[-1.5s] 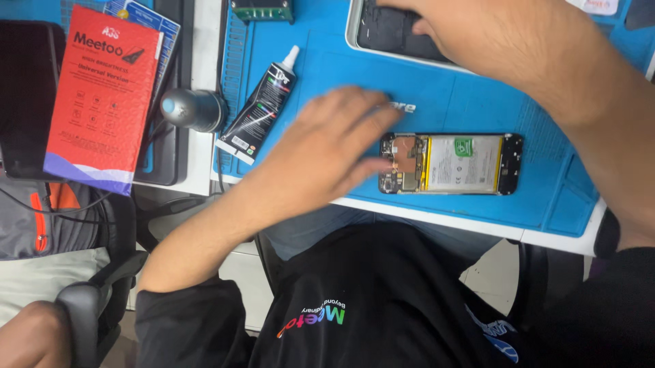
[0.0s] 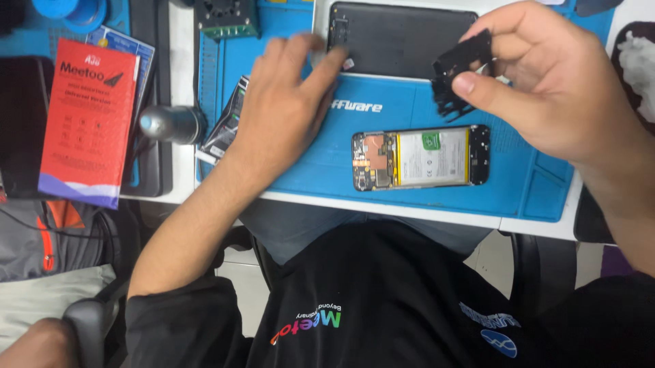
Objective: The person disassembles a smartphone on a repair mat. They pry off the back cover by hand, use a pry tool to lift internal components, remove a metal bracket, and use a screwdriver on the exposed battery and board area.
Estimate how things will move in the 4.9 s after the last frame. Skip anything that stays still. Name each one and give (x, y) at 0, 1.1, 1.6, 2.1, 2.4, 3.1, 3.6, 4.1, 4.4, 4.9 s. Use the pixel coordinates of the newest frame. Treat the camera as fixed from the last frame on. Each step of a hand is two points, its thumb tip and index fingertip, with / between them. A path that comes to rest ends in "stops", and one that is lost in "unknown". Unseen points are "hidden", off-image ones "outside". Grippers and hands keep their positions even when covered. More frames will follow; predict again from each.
black motherboard cover bracket: (461, 74) (416, 99) (382, 149) stops
left hand: (338, 84)/(348, 46) (357, 107)/(366, 74) (352, 183)/(357, 128) (364, 179)/(373, 130) (354, 174)/(370, 129) (354, 175)/(371, 133) (355, 173)/(371, 116) (359, 175)/(374, 117) (357, 173)/(372, 118) (358, 177)/(359, 128)
right hand: (462, 85)/(462, 49) (420, 141)/(429, 96) (400, 183)/(386, 149) (416, 184)/(405, 118) (408, 188)/(405, 116) (394, 164)/(397, 119) (384, 175)/(391, 120) (386, 174)/(391, 116) (384, 176)/(387, 121) (381, 177)/(380, 122)

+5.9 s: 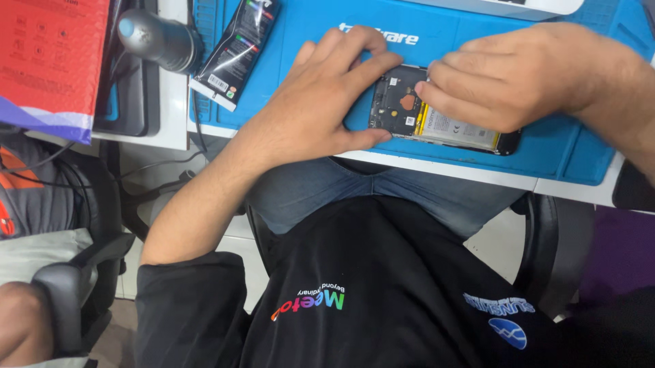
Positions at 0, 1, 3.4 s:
black motherboard cover bracket: (399, 101) (332, 117) (320, 58)
left hand: (380, 140)/(397, 62) (327, 161)/(324, 79) outside
right hand: (448, 87)/(425, 76) (424, 91)/(414, 86) (555, 96)/(578, 64)

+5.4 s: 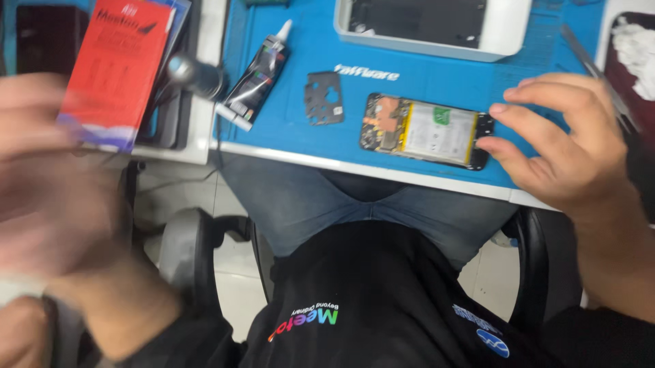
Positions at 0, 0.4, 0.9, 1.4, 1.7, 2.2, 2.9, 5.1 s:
thin clear tape strip: hidden hidden hidden (441, 102) (427, 109) (423, 118) hidden hidden
left hand: outside/(70, 131) (386, 95)/(404, 150) (408, 136)/(403, 70) (422, 105)/(411, 96) (410, 107)/(411, 97) (401, 122)/(410, 105) (374, 142)/(398, 122) unknown
right hand: (475, 140)/(498, 109) (424, 152)/(428, 128) (471, 100)/(477, 94) (458, 99)/(465, 98) (445, 112)/(449, 106) (438, 128)/(442, 121) (452, 148)/(438, 131) (467, 178)/(473, 111)

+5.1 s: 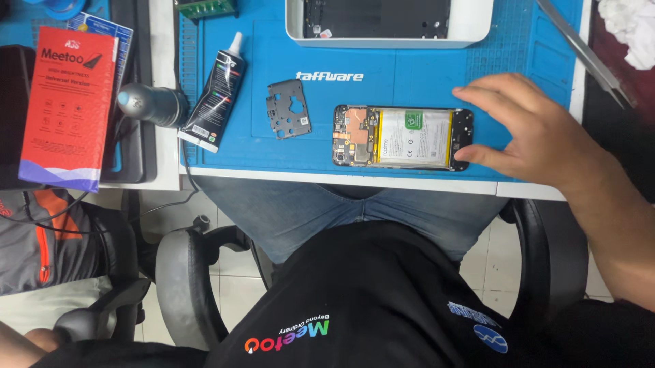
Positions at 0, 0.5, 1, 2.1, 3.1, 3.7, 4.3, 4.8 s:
opened smartphone with exposed battery: (402, 138) (402, 138) (402, 138) (402, 138) (402, 138) (402, 138) (416, 144) (398, 145)
right hand: (459, 166)/(458, 96) (460, 157)/(464, 89) (475, 143)/(485, 91) (460, 106)/(467, 102) (446, 115)/(449, 108) (447, 126)/(453, 118) (450, 173)/(441, 124) (450, 204)/(431, 128)

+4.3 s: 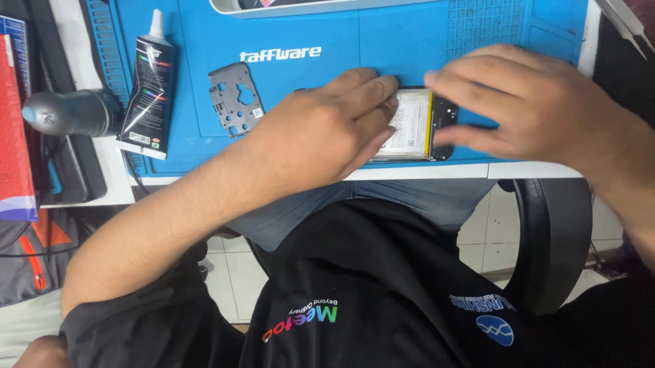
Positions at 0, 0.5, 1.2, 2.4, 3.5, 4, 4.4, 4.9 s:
opened smartphone with exposed battery: (394, 126) (380, 121) (390, 104) (394, 107) (392, 127) (396, 119) (393, 116) (388, 118)
black motherboard cover bracket: (235, 98) (235, 98) (235, 98) (235, 98) (327, 122) stops
left hand: (384, 134)/(385, 106) (197, 121)/(206, 93) (118, 210)/(78, 183) (281, 177)/(243, 98) (310, 139)/(309, 90) (337, 156)/(327, 85) (335, 159)/(330, 87) (335, 162)/(327, 94)
right hand: (440, 145)/(428, 90) (443, 177)/(417, 95) (451, 148)/(434, 75) (415, 129)/(392, 57) (372, 108)/(350, 82) (365, 136)/(350, 84) (366, 148)/(348, 85) (362, 151)/(354, 89)

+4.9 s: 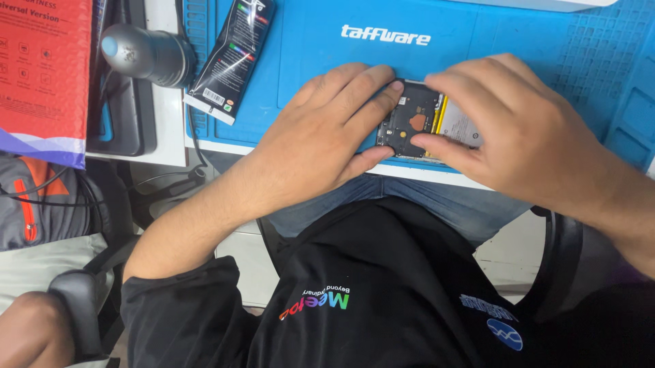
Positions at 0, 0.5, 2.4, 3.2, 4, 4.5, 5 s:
opened smartphone with exposed battery: (453, 123) (439, 128) (466, 131) stops
white rectangular tray: hidden hidden outside (433, 3) (448, 10) outside (378, 20)
black phone back cover: hidden hidden outside outside (431, 5) outside (366, 20)
red-capped screwdriver: hidden hidden hidden (571, 25) (582, 32) outside outside
left hand: (386, 158)/(399, 87) (374, 153)/(394, 84) (338, 46)/(363, 23) (301, 9)/outside outside outside (303, 100)/(313, 68)
right hand: (419, 152)/(431, 88) (409, 146)/(414, 94) outside (541, 22)/outside (562, 35)/outside outside outside

